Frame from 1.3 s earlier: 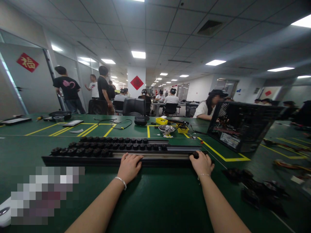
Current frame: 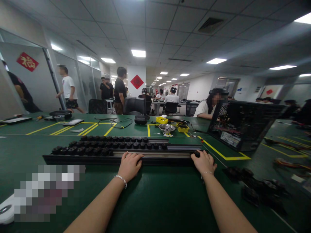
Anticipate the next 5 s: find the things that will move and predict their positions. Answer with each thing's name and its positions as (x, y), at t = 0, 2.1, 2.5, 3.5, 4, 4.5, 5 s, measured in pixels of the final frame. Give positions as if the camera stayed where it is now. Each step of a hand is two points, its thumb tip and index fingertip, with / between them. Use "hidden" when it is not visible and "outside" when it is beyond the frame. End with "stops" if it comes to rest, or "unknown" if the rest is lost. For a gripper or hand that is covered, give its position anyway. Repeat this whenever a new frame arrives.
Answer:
black plastic roller block: (197, 154) hidden (204, 154) (207, 154) (208, 155) (211, 155) (213, 156)

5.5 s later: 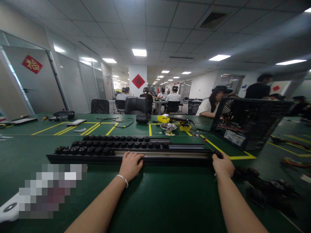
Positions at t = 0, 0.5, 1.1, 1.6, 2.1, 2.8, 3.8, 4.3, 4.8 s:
black plastic roller block: (219, 155) (223, 157) (223, 156) (230, 161) (236, 164) hidden hidden hidden hidden
left hand: (142, 160)/(145, 157) (142, 160)/(145, 157) (142, 160)/(145, 157) (142, 160)/(145, 157) (142, 160)/(144, 157) (124, 149)/(121, 144) (116, 151)/(111, 145) stops
right hand: (214, 154)/(220, 153) (218, 155)/(223, 155) (217, 154)/(223, 155) (223, 160)/(229, 159) (233, 166)/(237, 160) (198, 151)/(196, 148) (198, 152)/(195, 150) stops

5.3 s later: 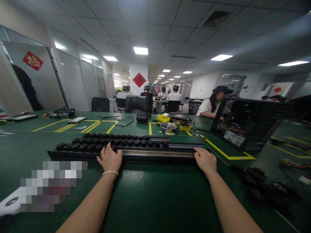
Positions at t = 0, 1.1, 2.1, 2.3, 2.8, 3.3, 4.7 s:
black plastic roller block: (113, 148) (115, 149) (117, 149) (118, 149) (118, 149) (119, 150) (121, 150)
left hand: (118, 149)/(109, 144) (119, 149)/(114, 145) (119, 151)/(115, 147) (119, 151)/(116, 147) stops

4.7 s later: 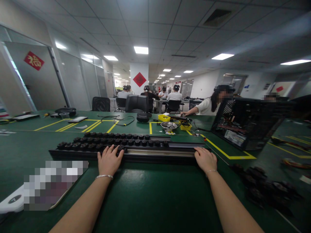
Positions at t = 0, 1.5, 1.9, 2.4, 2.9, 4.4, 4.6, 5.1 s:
black plastic roller block: (121, 149) hidden (123, 150) (124, 149) hidden (127, 149) stops

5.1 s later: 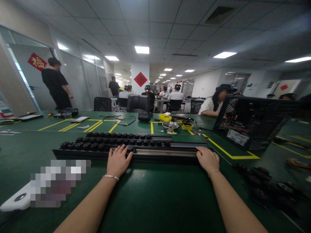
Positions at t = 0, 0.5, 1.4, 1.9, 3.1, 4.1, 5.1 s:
black plastic roller block: (130, 150) (131, 149) (133, 149) (133, 149) (135, 149) (136, 150) (138, 150)
left hand: (131, 153)/(128, 147) (132, 153)/(129, 147) (133, 154)/(131, 147) (133, 154)/(131, 147) (135, 155)/(133, 148) (137, 156)/(134, 148) (138, 158)/(136, 149)

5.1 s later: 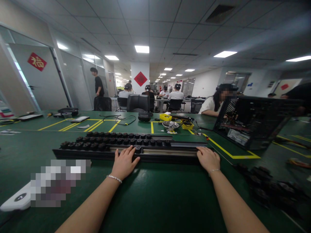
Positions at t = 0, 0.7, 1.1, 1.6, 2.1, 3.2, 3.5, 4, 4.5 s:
black plastic roller block: (138, 150) (140, 150) (140, 149) (141, 149) (142, 150) (144, 150) (144, 150) (146, 150) (147, 150)
left hand: (139, 157)/(136, 148) (140, 158)/(137, 148) (140, 158)/(137, 148) (140, 158)/(138, 148) (140, 160)/(138, 148) (141, 162)/(140, 150) (142, 162)/(141, 150) stops
right hand: (199, 150)/(196, 148) (200, 151)/(196, 148) (200, 151)/(196, 148) (200, 151)/(196, 148) (200, 151)/(196, 148) (200, 151)/(197, 148) (200, 151)/(197, 148) (200, 151)/(196, 148) (184, 150)/(181, 149)

